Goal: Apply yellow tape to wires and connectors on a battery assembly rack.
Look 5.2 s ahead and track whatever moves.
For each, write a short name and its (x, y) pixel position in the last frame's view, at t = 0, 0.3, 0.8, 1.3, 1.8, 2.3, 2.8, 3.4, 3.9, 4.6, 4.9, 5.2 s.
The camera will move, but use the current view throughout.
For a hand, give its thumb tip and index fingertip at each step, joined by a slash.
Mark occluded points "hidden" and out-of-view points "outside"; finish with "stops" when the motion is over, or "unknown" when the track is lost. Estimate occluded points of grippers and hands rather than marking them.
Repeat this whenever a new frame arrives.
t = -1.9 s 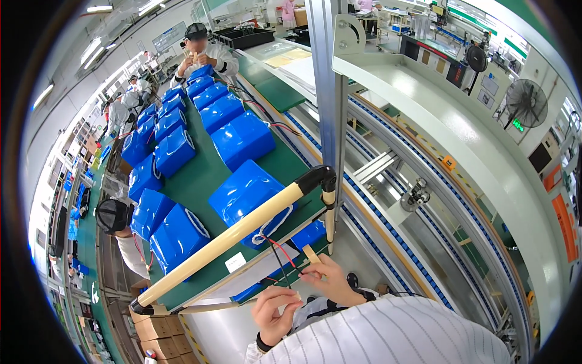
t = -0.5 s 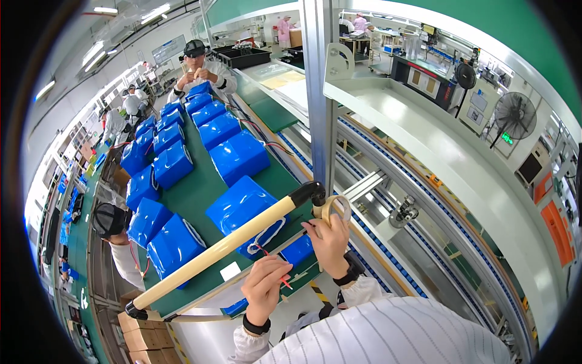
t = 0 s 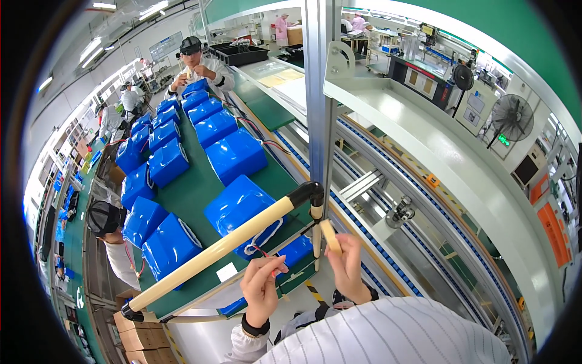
roll of yellow tape: (331, 238) (305, 257) (306, 246) (307, 250) (299, 259) (302, 259) (301, 259) (302, 258) (304, 259) (292, 249) (293, 250) (287, 249)
left hand: (275, 268)/(282, 260) (296, 272)/(290, 259) (291, 274)/(290, 274) (275, 269)/(266, 241) (285, 264)/(278, 261) (287, 263)/(280, 259) (284, 264)/(279, 261) (283, 263)/(278, 259) (287, 264)/(283, 263) (281, 263)/(276, 262) stops
right hand: (328, 253)/(337, 236) (304, 281)/(312, 255) (301, 268)/(302, 252) (311, 260)/(309, 256) (292, 260)/(289, 255) (292, 259)/(291, 253) (291, 260)/(292, 254) (292, 259)/(293, 254) (292, 260)/(292, 253) (292, 264)/(284, 255) stops

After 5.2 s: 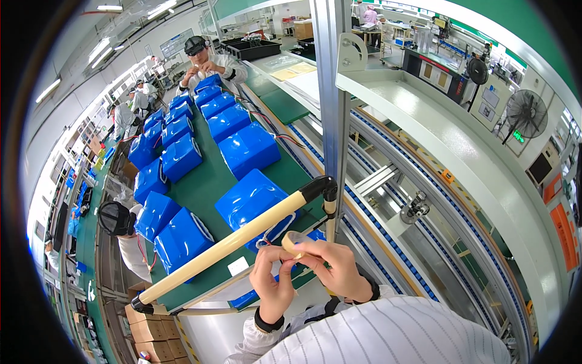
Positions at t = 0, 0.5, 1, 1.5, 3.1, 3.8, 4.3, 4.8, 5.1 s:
roll of yellow tape: (298, 245) (305, 241) (299, 244) (296, 240) (316, 257) (312, 252) (308, 243) (315, 239) (303, 250)
right hand: (300, 259)/(298, 247) (307, 259)/(300, 256) (306, 260)/(302, 233) (309, 266)/(309, 232) (319, 271)/(323, 264) (308, 265)/(311, 251) (308, 262)/(307, 257) (309, 262)/(314, 248) (313, 264)/(312, 230)

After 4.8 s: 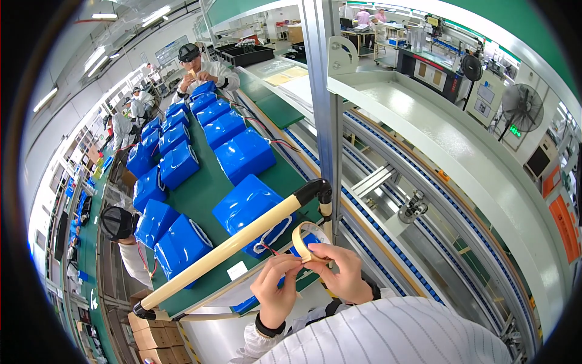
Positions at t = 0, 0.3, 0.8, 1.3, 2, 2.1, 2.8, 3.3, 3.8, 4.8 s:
roll of yellow tape: (311, 241) (300, 253) (310, 236) (313, 243) (320, 275) (321, 274) (311, 258) (308, 251) (309, 240) (298, 244)
left hand: (297, 264)/(295, 262) (292, 266)/(290, 264) (303, 266)/(303, 263) (302, 263)/(301, 254) (287, 256)/(283, 252) (284, 257)/(280, 253) (282, 259)/(283, 256) (290, 261)/(289, 259) (295, 259)/(292, 256) (295, 265)/(290, 263)
right hand: (306, 264)/(310, 250) (310, 266)/(308, 233) (317, 264)/(328, 225) (311, 275)/(319, 246) (322, 301)/(320, 285) (321, 300)/(323, 283) (308, 280)/(313, 270) (303, 264)/(304, 242) (303, 258)/(302, 252) (305, 264)/(302, 245)

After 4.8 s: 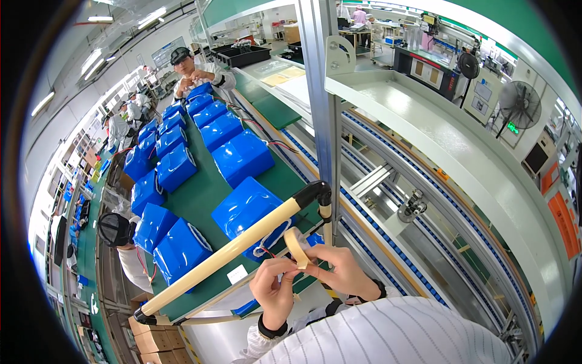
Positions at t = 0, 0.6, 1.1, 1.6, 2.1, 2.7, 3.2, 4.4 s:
roll of yellow tape: (298, 248) (306, 240) (324, 244) (315, 239) (309, 253) (323, 264) (316, 259) (305, 250)
left hand: (295, 268)/(290, 266) (300, 272)/(304, 270) (301, 270)/(301, 265) (300, 272)/(304, 269) (295, 266)/(290, 262) (290, 265)/(290, 259) (282, 262)/(282, 258) (290, 263)/(289, 262)
right hand: (306, 267)/(302, 248) (315, 267)/(310, 260) (309, 272)/(305, 262) (313, 267)/(310, 259) (310, 278)/(312, 277) (318, 284)/(327, 273) (316, 276)/(326, 274) (304, 261)/(301, 250)

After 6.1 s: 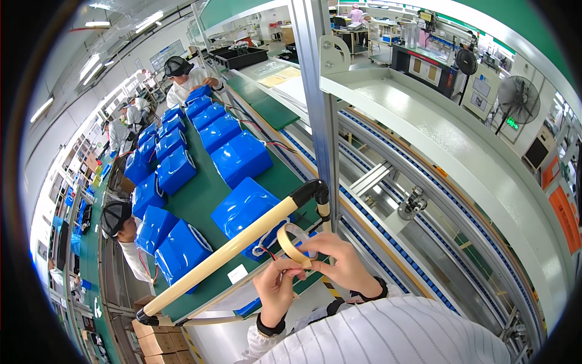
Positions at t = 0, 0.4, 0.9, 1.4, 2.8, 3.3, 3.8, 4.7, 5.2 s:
roll of yellow tape: (296, 244) (304, 240) (313, 244) (310, 261) (309, 255) (304, 247) (305, 245) (307, 263) (296, 252)
left hand: (296, 267)/(297, 266) (293, 264)/(294, 264) (295, 264)/(293, 260) (298, 266)/(293, 260) (289, 269)/(283, 264) (283, 263)/(282, 259) (292, 266)/(286, 261) stops
right hand: (309, 262)/(303, 246) (312, 267)/(306, 261) (309, 273)/(307, 267) (315, 279)/(309, 272) (303, 270)/(310, 272) (295, 260)/(296, 249) (299, 263)/(293, 253) (301, 265)/(302, 260) (300, 268)/(302, 255)

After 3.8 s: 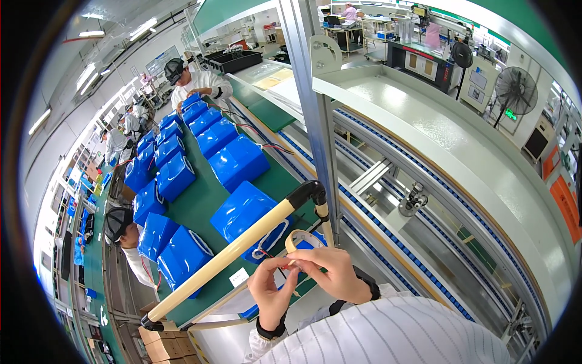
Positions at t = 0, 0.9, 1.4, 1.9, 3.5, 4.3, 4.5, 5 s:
roll of yellow tape: (304, 247) (306, 264) (295, 254) (300, 262) (312, 274) (303, 253) stops
left hand: (292, 267)/(286, 263) (294, 268)/(290, 268) (290, 267)/(288, 265) (293, 267)/(289, 266) (280, 267)/(275, 265) (280, 266)/(281, 262) stops
right hand: (298, 264)/(291, 255) (300, 266)/(301, 262) (300, 269)/(301, 257) (307, 265)/(301, 243) (322, 306)/(325, 294) (306, 274)/(313, 267) (302, 267)/(299, 253) (297, 259)/(294, 251)

